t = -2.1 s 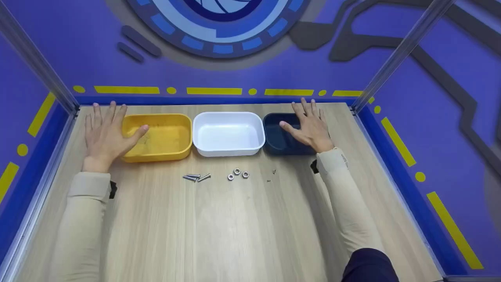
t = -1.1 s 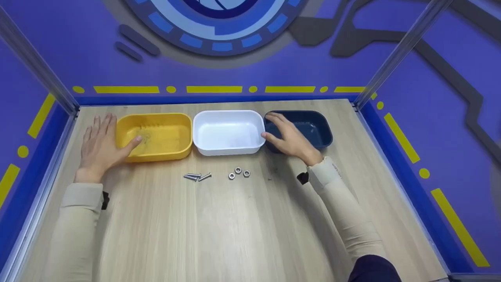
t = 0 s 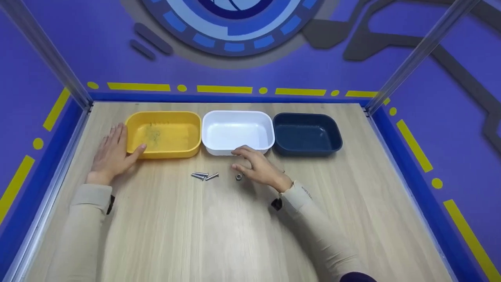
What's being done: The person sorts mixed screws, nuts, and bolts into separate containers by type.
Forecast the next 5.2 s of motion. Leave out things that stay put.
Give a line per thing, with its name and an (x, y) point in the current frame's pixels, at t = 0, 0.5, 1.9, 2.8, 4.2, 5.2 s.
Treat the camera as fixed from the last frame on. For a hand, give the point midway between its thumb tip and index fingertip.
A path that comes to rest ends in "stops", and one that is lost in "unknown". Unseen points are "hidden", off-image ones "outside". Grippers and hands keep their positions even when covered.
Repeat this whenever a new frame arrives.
silver bolt: (211, 176) (211, 176) (209, 175) (188, 150) hidden (169, 137)
right hand: (235, 163) (221, 177) (216, 177) (194, 153) (180, 126) (183, 134)

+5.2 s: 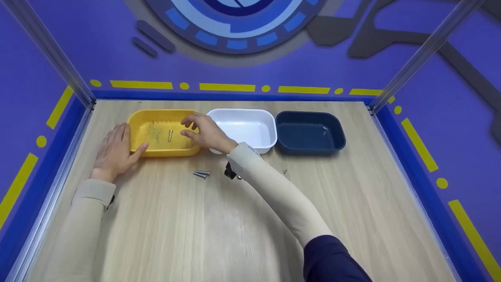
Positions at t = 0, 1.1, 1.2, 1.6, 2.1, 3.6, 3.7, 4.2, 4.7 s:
silver bolt: (203, 172) (203, 172) (203, 172) (203, 172) (203, 172) (202, 170) (202, 169) (199, 164) (195, 158)
right hand: (185, 132) (199, 152) (199, 156) (202, 167) (209, 175) (210, 173) (209, 172) (206, 168) (202, 161)

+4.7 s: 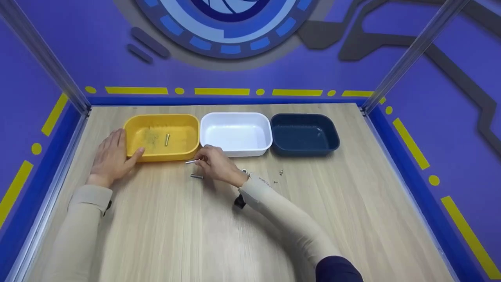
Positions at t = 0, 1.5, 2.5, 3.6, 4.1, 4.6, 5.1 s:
silver bolt: (192, 161) (173, 124) (172, 140) stops
right hand: (198, 164) (181, 128) (179, 126) (189, 151) (195, 165) (201, 175) (202, 178)

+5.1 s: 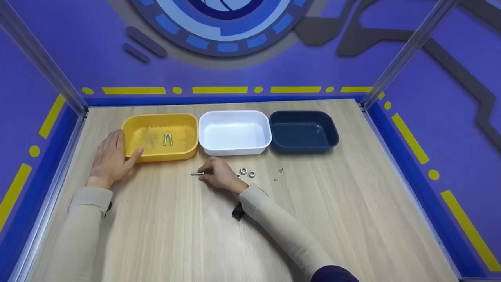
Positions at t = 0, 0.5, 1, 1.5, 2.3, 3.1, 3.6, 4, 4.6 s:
silver bolt: (196, 174) (197, 175) (196, 172) (191, 167) (179, 154) (169, 139) (167, 134) (175, 138) (187, 144)
right hand: (202, 178) (203, 178) (202, 175) (198, 170) (186, 156) (177, 141) (175, 136) (175, 132) (179, 132)

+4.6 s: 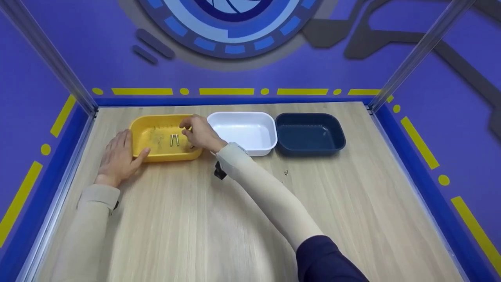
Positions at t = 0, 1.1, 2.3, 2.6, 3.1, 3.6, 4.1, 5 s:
left hand: (143, 142) (147, 143) (197, 141) (208, 140) (215, 138) stops
right hand: (185, 133) (207, 133) (246, 155) (251, 162) (257, 170) (258, 175) stops

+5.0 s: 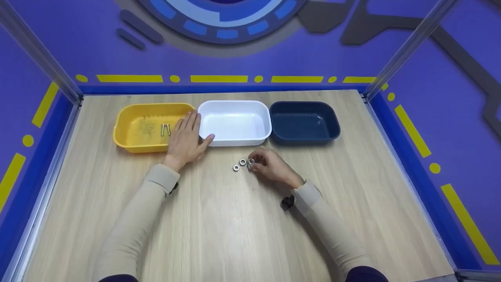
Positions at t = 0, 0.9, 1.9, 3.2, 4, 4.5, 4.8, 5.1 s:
silver hex nut: (251, 161) (248, 150) (236, 125) (222, 113) (219, 117) stops
right hand: (252, 167) (249, 154) (237, 129) (224, 116) (228, 117) (231, 122) (233, 129) (237, 138)

